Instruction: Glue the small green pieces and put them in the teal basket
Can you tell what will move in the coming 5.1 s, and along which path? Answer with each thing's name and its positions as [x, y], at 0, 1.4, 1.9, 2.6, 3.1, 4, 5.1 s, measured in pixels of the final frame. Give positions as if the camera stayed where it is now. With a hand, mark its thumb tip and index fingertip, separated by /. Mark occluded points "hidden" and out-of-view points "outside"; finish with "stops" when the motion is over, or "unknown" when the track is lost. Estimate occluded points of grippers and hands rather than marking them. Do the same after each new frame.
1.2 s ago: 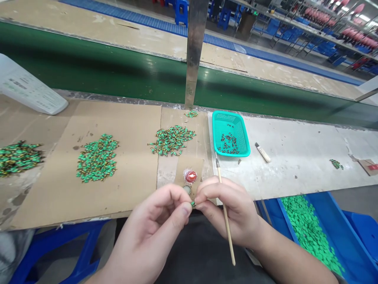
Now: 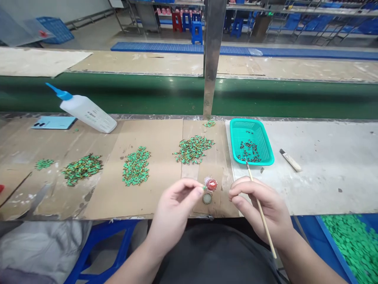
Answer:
wooden-handled glue brush: [260, 207] [264, 177] [243, 175] [243, 178] [245, 178] [249, 194] [258, 201]
small green piece: hidden hidden [191, 190] [199, 196] [200, 193] [205, 206] [206, 213]
right hand: [231, 196]/[228, 198] [252, 177]/[240, 177] [232, 175]/[233, 179] [225, 180]/[229, 181] [226, 180]/[230, 183] [230, 201]/[235, 200] [226, 213]/[230, 211]

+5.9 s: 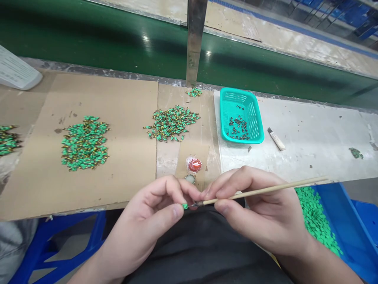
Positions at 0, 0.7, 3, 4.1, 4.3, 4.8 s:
wooden-handled glue brush: [258, 192] [260, 193] [243, 115] [252, 204] [252, 205] [250, 207]
small green piece: [185, 207] [186, 208] [170, 193] [210, 201] [209, 201] [206, 202]
left hand: [189, 202]/[183, 212] [189, 202]/[184, 211] [168, 187]/[162, 197] [214, 200]/[205, 218] [212, 199]/[207, 215] [205, 199]/[204, 219]
right hand: [210, 206]/[217, 208] [211, 209]/[219, 210] [229, 114]/[230, 115] [220, 200]/[214, 211] [221, 202]/[212, 211] [220, 202]/[207, 210]

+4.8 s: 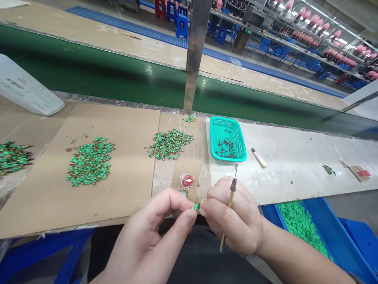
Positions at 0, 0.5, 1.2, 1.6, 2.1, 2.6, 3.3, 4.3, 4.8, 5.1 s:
wooden-handled glue brush: [229, 209] [229, 212] [228, 220] [227, 220] [227, 218] [229, 217] [229, 223] [229, 220] [229, 214] [215, 209]
small green piece: [196, 207] [194, 207] [193, 214] [194, 214] [194, 214] [194, 215] [193, 213] [197, 219] [197, 214] [194, 211]
tiny dark brown part: [200, 206] [198, 205] hidden hidden hidden [197, 214] [196, 212] hidden hidden hidden
left hand: [195, 205]/[194, 222] [191, 203]/[191, 221] [189, 211]/[185, 230] [191, 209]/[186, 228] [191, 209]/[186, 229] [190, 210]/[183, 234] [191, 211]/[190, 229] [204, 216]/[200, 235] [200, 216]/[188, 235] unknown
right hand: [206, 207]/[197, 213] [205, 207]/[197, 208] [201, 214]/[198, 225] [201, 214]/[199, 226] [200, 214]/[198, 224] [197, 214]/[199, 221] [194, 213]/[199, 219] [196, 207]/[198, 225] [197, 207]/[197, 221] [195, 207]/[204, 219]

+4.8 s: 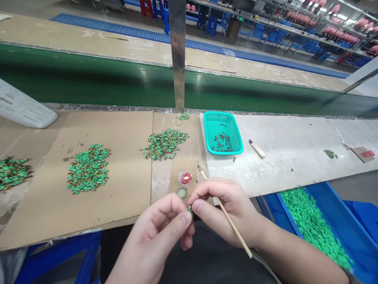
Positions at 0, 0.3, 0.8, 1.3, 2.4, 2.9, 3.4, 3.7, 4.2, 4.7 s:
wooden-handled glue brush: [223, 208] [210, 204] [237, 190] [242, 190] [239, 172] [231, 173] [227, 172] [216, 170] stops
small green piece: hidden hidden hidden hidden hidden hidden [136, 191] [160, 196] [166, 198] [161, 193]
right hand: [191, 205]/[191, 218] [189, 204]/[200, 215] [230, 180]/[217, 194] [225, 175]/[222, 180] [226, 176]/[227, 178] [220, 174]/[217, 176] [213, 173]/[214, 175] [206, 172]/[207, 174] [200, 173]/[204, 176] [199, 173]/[204, 176]

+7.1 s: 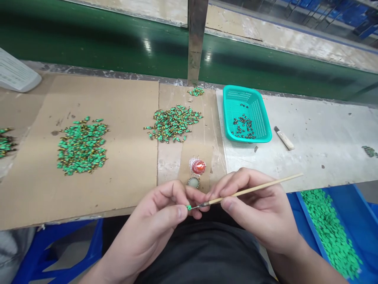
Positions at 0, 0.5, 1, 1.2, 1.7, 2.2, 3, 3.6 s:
wooden-handled glue brush: [248, 191] [258, 197] [261, 198] [261, 198] [261, 198] [261, 198] [262, 200] [263, 201]
left hand: [198, 204]/[186, 212] [197, 206]/[190, 215] [198, 210]/[192, 217] [196, 211]/[190, 217] [196, 212]/[190, 218] [193, 209]/[189, 214] [192, 211]/[186, 218] [195, 210]/[187, 218]
right hand: [218, 199]/[223, 202] [215, 208]/[223, 214] [218, 208]/[226, 213] [217, 210]/[226, 216] [217, 208]/[226, 215] [217, 208]/[227, 218] [216, 211]/[228, 221] [215, 213]/[226, 222]

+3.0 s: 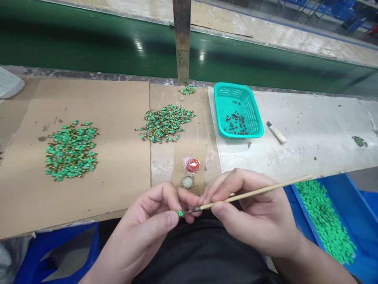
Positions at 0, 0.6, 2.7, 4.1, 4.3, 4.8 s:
wooden-handled glue brush: [249, 194] [251, 195] [250, 135] [252, 238] stops
small green piece: [180, 214] [183, 212] [177, 189] [199, 216] [199, 219] [198, 227]
tiny dark brown part: hidden hidden hidden [202, 219] [202, 221] [204, 227]
left hand: [182, 210]/[178, 216] [186, 208]/[179, 216] [180, 189]/[174, 191] [202, 209]/[197, 230] [203, 213]/[195, 236] [191, 223]/[189, 234]
right hand: [205, 208]/[216, 216] [204, 210]/[214, 218] [221, 131]/[220, 135] [223, 245]/[200, 249] [221, 251]/[198, 253] [201, 231]/[204, 237]

